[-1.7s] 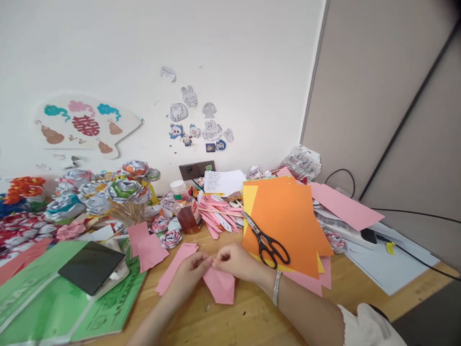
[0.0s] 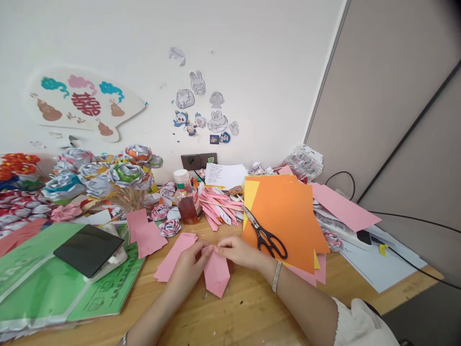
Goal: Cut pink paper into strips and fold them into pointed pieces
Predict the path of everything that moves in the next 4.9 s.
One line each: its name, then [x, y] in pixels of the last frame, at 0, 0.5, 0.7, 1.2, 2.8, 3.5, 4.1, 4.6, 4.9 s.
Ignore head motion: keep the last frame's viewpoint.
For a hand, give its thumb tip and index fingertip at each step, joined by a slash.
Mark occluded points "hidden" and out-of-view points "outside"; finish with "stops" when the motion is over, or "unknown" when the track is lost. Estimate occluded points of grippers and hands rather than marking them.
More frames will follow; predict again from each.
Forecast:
folded pink paper piece: [216, 273] [216, 277] [218, 273] [217, 273] hidden [209, 232] stops
right hand: [212, 252]/[217, 261] [214, 255]/[219, 261] [215, 254]/[223, 259] [214, 251]/[223, 259] [203, 264]/[194, 257] [212, 246]/[207, 238] [212, 239]/[211, 240] [214, 240]/[210, 235] [216, 240]/[211, 233]

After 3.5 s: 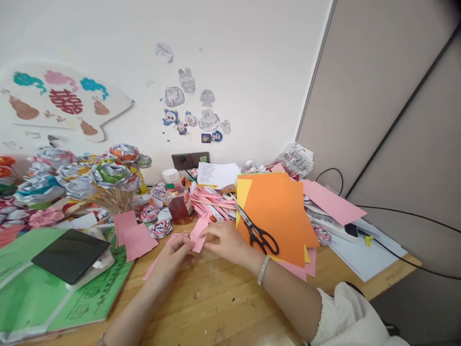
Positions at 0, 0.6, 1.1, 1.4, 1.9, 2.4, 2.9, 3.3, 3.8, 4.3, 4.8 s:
folded pink paper piece: [200, 233] [197, 228] [198, 227] [199, 230] [200, 227] [203, 227] [203, 229] [200, 229] [203, 242] [202, 245] [203, 237]
left hand: [199, 242]/[194, 252] [202, 242]/[201, 249] [206, 244]/[204, 252] [209, 246]/[207, 257] [207, 244]/[205, 255] [206, 244]/[200, 259] [204, 245]/[198, 259] [204, 243]/[198, 257] [198, 248]/[194, 261] [198, 241]/[196, 255] [194, 239]/[196, 237]
right hand: [202, 247]/[197, 239] [202, 239]/[201, 241] [205, 240]/[201, 235] [207, 241]/[202, 234] [206, 241]/[202, 233] [206, 244]/[201, 235] [208, 241]/[200, 236] [208, 241]/[201, 233] [220, 219]/[218, 212] [208, 238]/[208, 235] [211, 230]/[206, 229]

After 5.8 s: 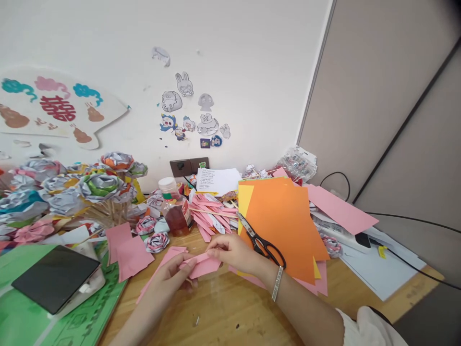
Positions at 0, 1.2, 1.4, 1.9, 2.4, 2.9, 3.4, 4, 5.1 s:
folded pink paper piece: [203, 264] [205, 261] [207, 256] [215, 243] [214, 250] [217, 252] [215, 248] [216, 251] [216, 257]
left hand: [199, 258]/[200, 260] [200, 256]/[202, 261] [202, 256]/[200, 261] [209, 243]/[211, 244] [210, 244]/[214, 246] [215, 247]/[216, 248] [215, 245]/[217, 246] [209, 251]/[214, 241] [213, 251]/[212, 260]
right hand: [207, 253]/[205, 257] [209, 250]/[208, 252] [212, 243]/[211, 246] [219, 235]/[218, 237] [217, 242]/[216, 242] [217, 242]/[217, 241] [216, 243]/[216, 241] [217, 242]/[216, 241] [215, 249]/[215, 249]

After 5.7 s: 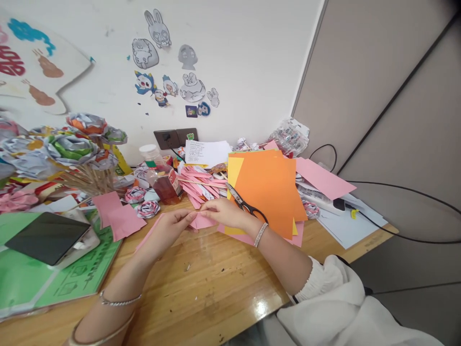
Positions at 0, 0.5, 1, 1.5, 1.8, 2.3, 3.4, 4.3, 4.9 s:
left hand: [200, 213]/[201, 222] [195, 210]/[196, 219] [197, 211]/[198, 216] [196, 212]/[196, 217] [195, 210]/[194, 217] [199, 216]/[192, 229] [197, 220]/[187, 232] [197, 214]/[194, 226] [201, 218]/[203, 225]
right hand: [199, 214]/[201, 218] [199, 211]/[202, 216] [200, 211]/[201, 216] [200, 212]/[200, 217] [200, 211]/[202, 218] [203, 213]/[204, 218] [202, 214]/[201, 218] [207, 204]/[206, 207] [207, 202]/[204, 203]

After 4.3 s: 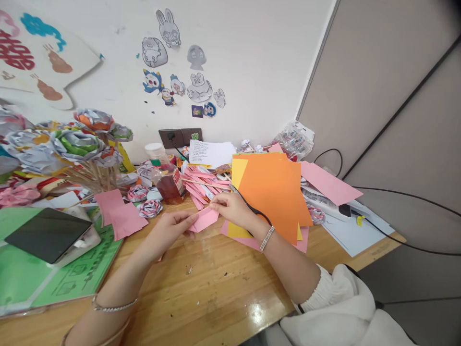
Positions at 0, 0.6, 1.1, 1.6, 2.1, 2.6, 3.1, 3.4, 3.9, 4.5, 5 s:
folded pink paper piece: [204, 218] [208, 219] [208, 219] [205, 220] [202, 230] [200, 234] [187, 206] [191, 206] [196, 214] [202, 209] [203, 209]
left hand: [202, 216]/[198, 228] [205, 220]/[207, 228] [203, 226]/[201, 236] [203, 223]/[193, 236] [207, 223]/[198, 236] [208, 223]/[201, 234] [189, 207]/[185, 210] [190, 205]/[190, 204] [197, 207]/[198, 211] [200, 209]/[203, 217] [198, 211]/[201, 206]
right hand: [212, 205]/[210, 209] [211, 203]/[208, 205] [213, 203]/[209, 204] [211, 206]/[208, 208] [204, 214]/[202, 216] [203, 218]/[202, 219] [196, 221]/[197, 221] [208, 206]/[207, 212] [203, 216]/[209, 220] [207, 213]/[205, 217] [210, 206]/[200, 201]

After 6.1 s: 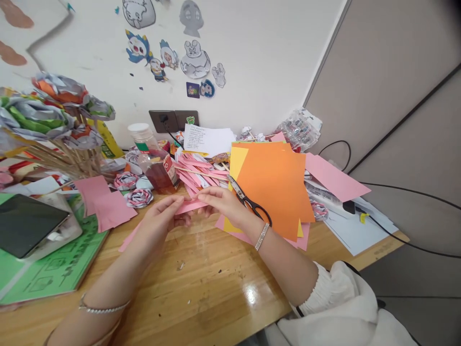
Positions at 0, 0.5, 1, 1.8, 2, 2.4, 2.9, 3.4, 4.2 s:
left hand: [187, 201]/[192, 200] [190, 205]/[192, 203] [197, 208]/[200, 214] [194, 206]/[199, 203] [194, 207]/[198, 203] [192, 206]/[195, 202] [194, 211]/[198, 202] [201, 209]/[204, 210] [196, 206]/[198, 209]

